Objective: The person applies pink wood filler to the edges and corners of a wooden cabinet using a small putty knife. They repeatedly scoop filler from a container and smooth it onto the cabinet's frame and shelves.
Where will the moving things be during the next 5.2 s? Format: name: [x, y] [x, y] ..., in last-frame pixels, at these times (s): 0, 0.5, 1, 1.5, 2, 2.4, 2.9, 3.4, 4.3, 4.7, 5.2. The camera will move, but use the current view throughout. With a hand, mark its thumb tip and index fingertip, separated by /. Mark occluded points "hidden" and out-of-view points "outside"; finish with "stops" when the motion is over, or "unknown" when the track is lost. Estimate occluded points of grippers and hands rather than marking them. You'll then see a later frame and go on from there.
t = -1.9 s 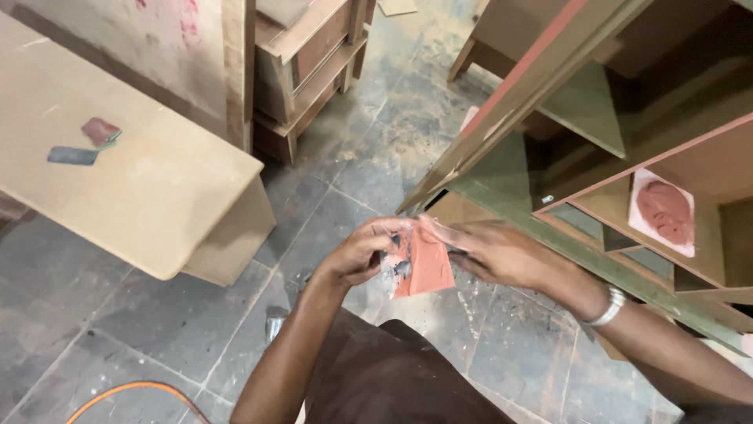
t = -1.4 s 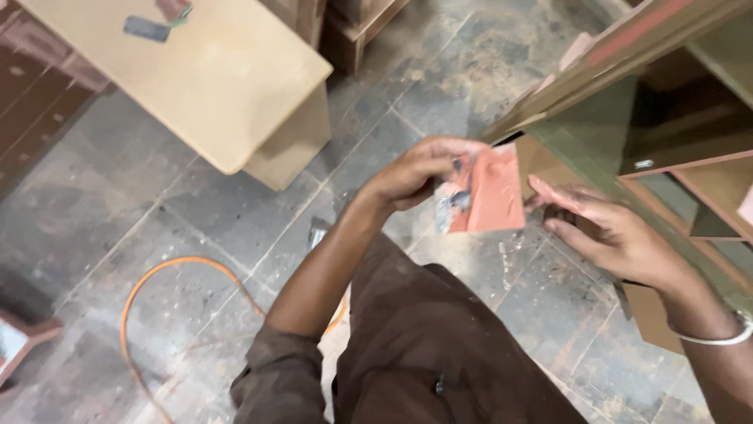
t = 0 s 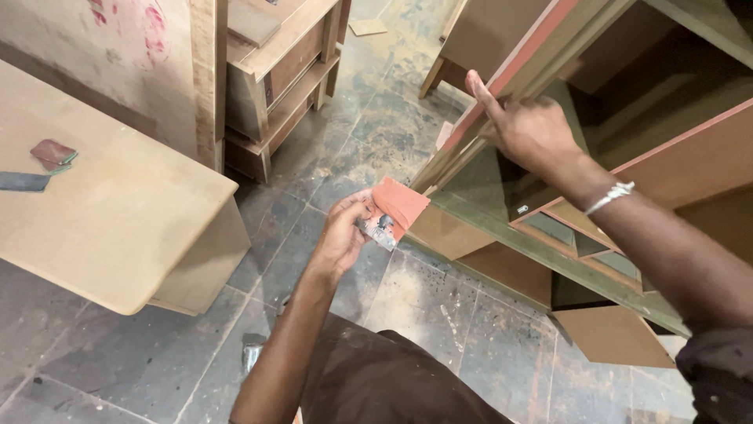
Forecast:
metal putty blade with pink filler: [393, 212] [389, 201] [364, 234] [410, 240] [392, 202] [366, 210] [390, 213] [426, 247] [439, 250] [445, 268] [435, 263]
cabinet door with wavy cutout: [500, 94] [500, 94] [500, 94] [500, 94] [556, 213] [496, 218] stops
left hand: [368, 211]/[380, 196] [365, 196]/[380, 179] [347, 228]/[363, 214] [397, 220]/[420, 216] [391, 179]/[412, 191] [377, 191]/[390, 204] [392, 195]/[404, 206] [434, 230]/[442, 245] [451, 237]/[454, 246] [453, 252]/[461, 263] [444, 249]/[449, 258]
right hand: [492, 141]/[477, 78] [493, 107]/[459, 74] [426, 236]/[423, 194] [487, 237]/[548, 206] [518, 208]/[581, 234] [383, 227]/[401, 207] [371, 249]/[391, 238] [440, 265]/[445, 284] [479, 259]/[496, 272] [457, 280]/[462, 293] [464, 262]/[480, 271]

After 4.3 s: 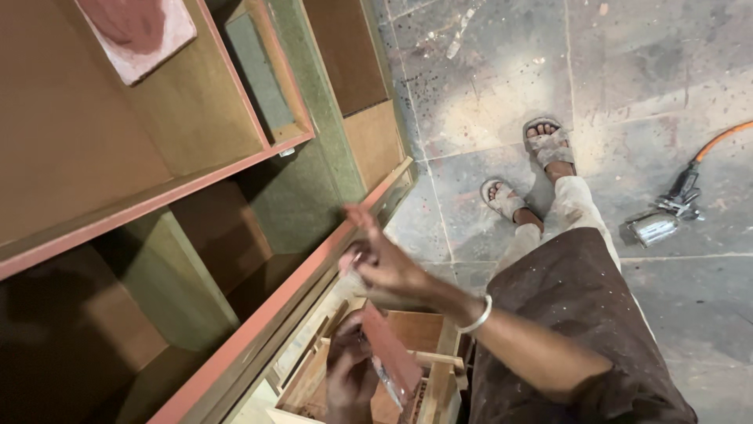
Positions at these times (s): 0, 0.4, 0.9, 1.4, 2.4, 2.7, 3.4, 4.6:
metal putty blade with pink filler: [392, 356] [412, 346] [412, 342] [413, 345] [404, 405] outside outside hidden
left hand: [363, 350]/[367, 313] [380, 337]/[385, 301] [383, 332]/[387, 299] [385, 335]/[394, 304] [370, 396]/[391, 352] outside outside unknown
right hand: [356, 265]/[352, 204] [396, 191]/[405, 150] [374, 256]/[365, 197] [386, 204]/[391, 156] [398, 367]/[334, 312] outside unknown

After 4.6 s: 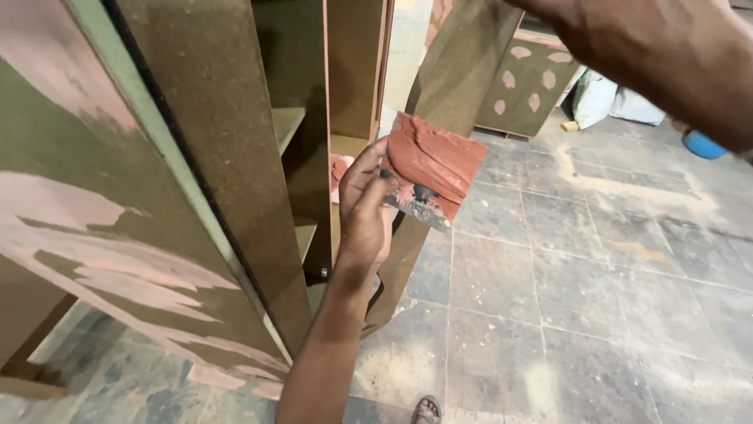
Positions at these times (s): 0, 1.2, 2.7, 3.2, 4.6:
metal putty blade with pink filler: [431, 168] [494, 163] [422, 218] [418, 205] [420, 216]
left hand: [393, 180]/[400, 137] [448, 173]/[456, 131] [392, 216]/[404, 188] [388, 211]/[400, 178] [388, 221]/[402, 187]

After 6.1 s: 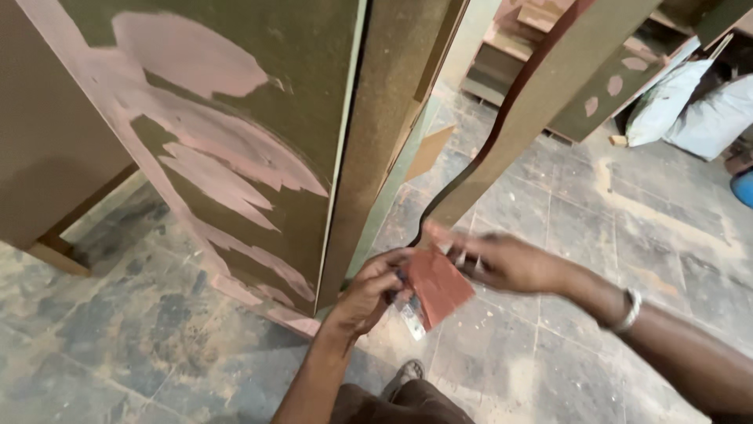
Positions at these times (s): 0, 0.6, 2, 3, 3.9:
metal putty blade with pink filler: [433, 291] [434, 302] [408, 290] [415, 304] [414, 325]
left hand: [399, 281]/[422, 255] [415, 277]/[431, 270] [382, 295]/[388, 272] [392, 313]/[396, 290] [389, 330]/[392, 309]
right hand: [467, 268]/[432, 217] [481, 318]/[443, 287] [438, 187]/[421, 143] [438, 179]/[414, 147] [425, 208]/[399, 186]

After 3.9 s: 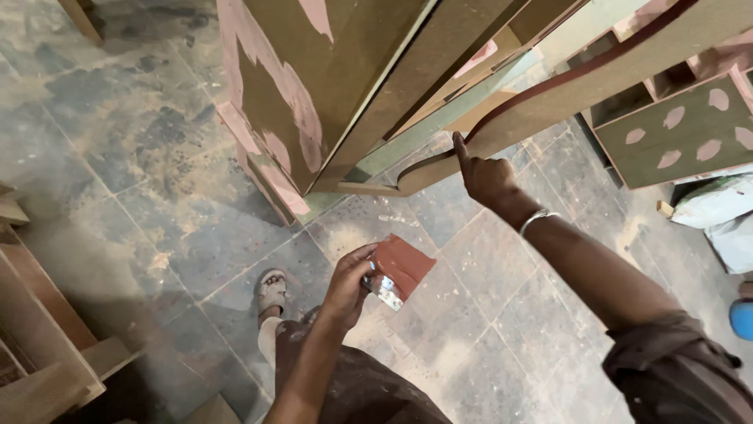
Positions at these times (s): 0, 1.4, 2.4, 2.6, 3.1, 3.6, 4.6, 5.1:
metal putty blade with pink filler: [399, 271] [382, 221] [382, 217] [379, 216] [379, 217] [371, 213] stops
left hand: [373, 262]/[387, 245] [363, 209]/[377, 199] [366, 205]/[385, 197] [365, 202]/[381, 196] [364, 204]/[380, 196] [360, 199]/[373, 195] stops
right hand: [472, 169]/[461, 132] [454, 171]/[448, 130] [472, 134]/[470, 95] [459, 144]/[457, 103] [485, 122]/[496, 89] [448, 145]/[444, 111] [441, 166]/[445, 132] [420, 163]/[433, 135]

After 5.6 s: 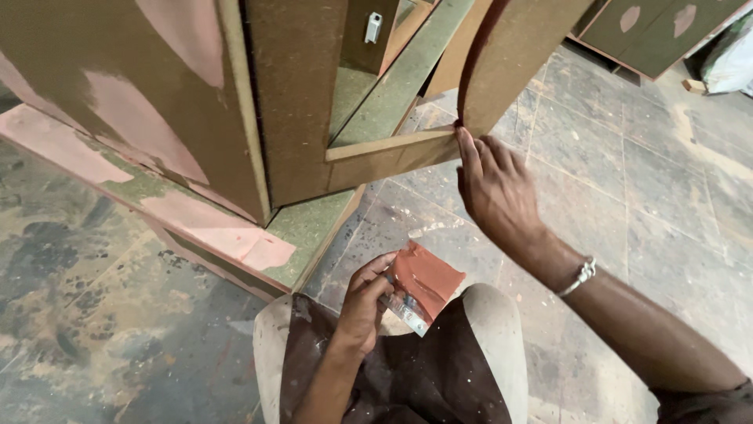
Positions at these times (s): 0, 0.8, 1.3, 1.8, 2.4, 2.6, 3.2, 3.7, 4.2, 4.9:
metal putty blade with pink filler: [421, 286] [413, 289] [408, 301] [419, 326] [387, 316] [379, 326] [368, 329] [362, 339] [337, 347] [322, 362]
left hand: [391, 278]/[402, 259] [380, 284]/[391, 257] [377, 293]/[394, 268] [392, 298]/[411, 284] [352, 308]/[363, 281] [349, 316]/[365, 288] [341, 319]/[355, 294] [334, 328]/[346, 303] [313, 342]/[329, 314] [293, 358]/[305, 322]
right hand: [465, 171]/[467, 131] [459, 135]/[442, 97] [451, 235]/[421, 189] [461, 321]/[425, 274] [452, 196]/[486, 134] [440, 210]/[460, 152] [450, 171]/[482, 113] [410, 211]/[418, 161] [356, 217]/[383, 144] [367, 259]/[345, 213]

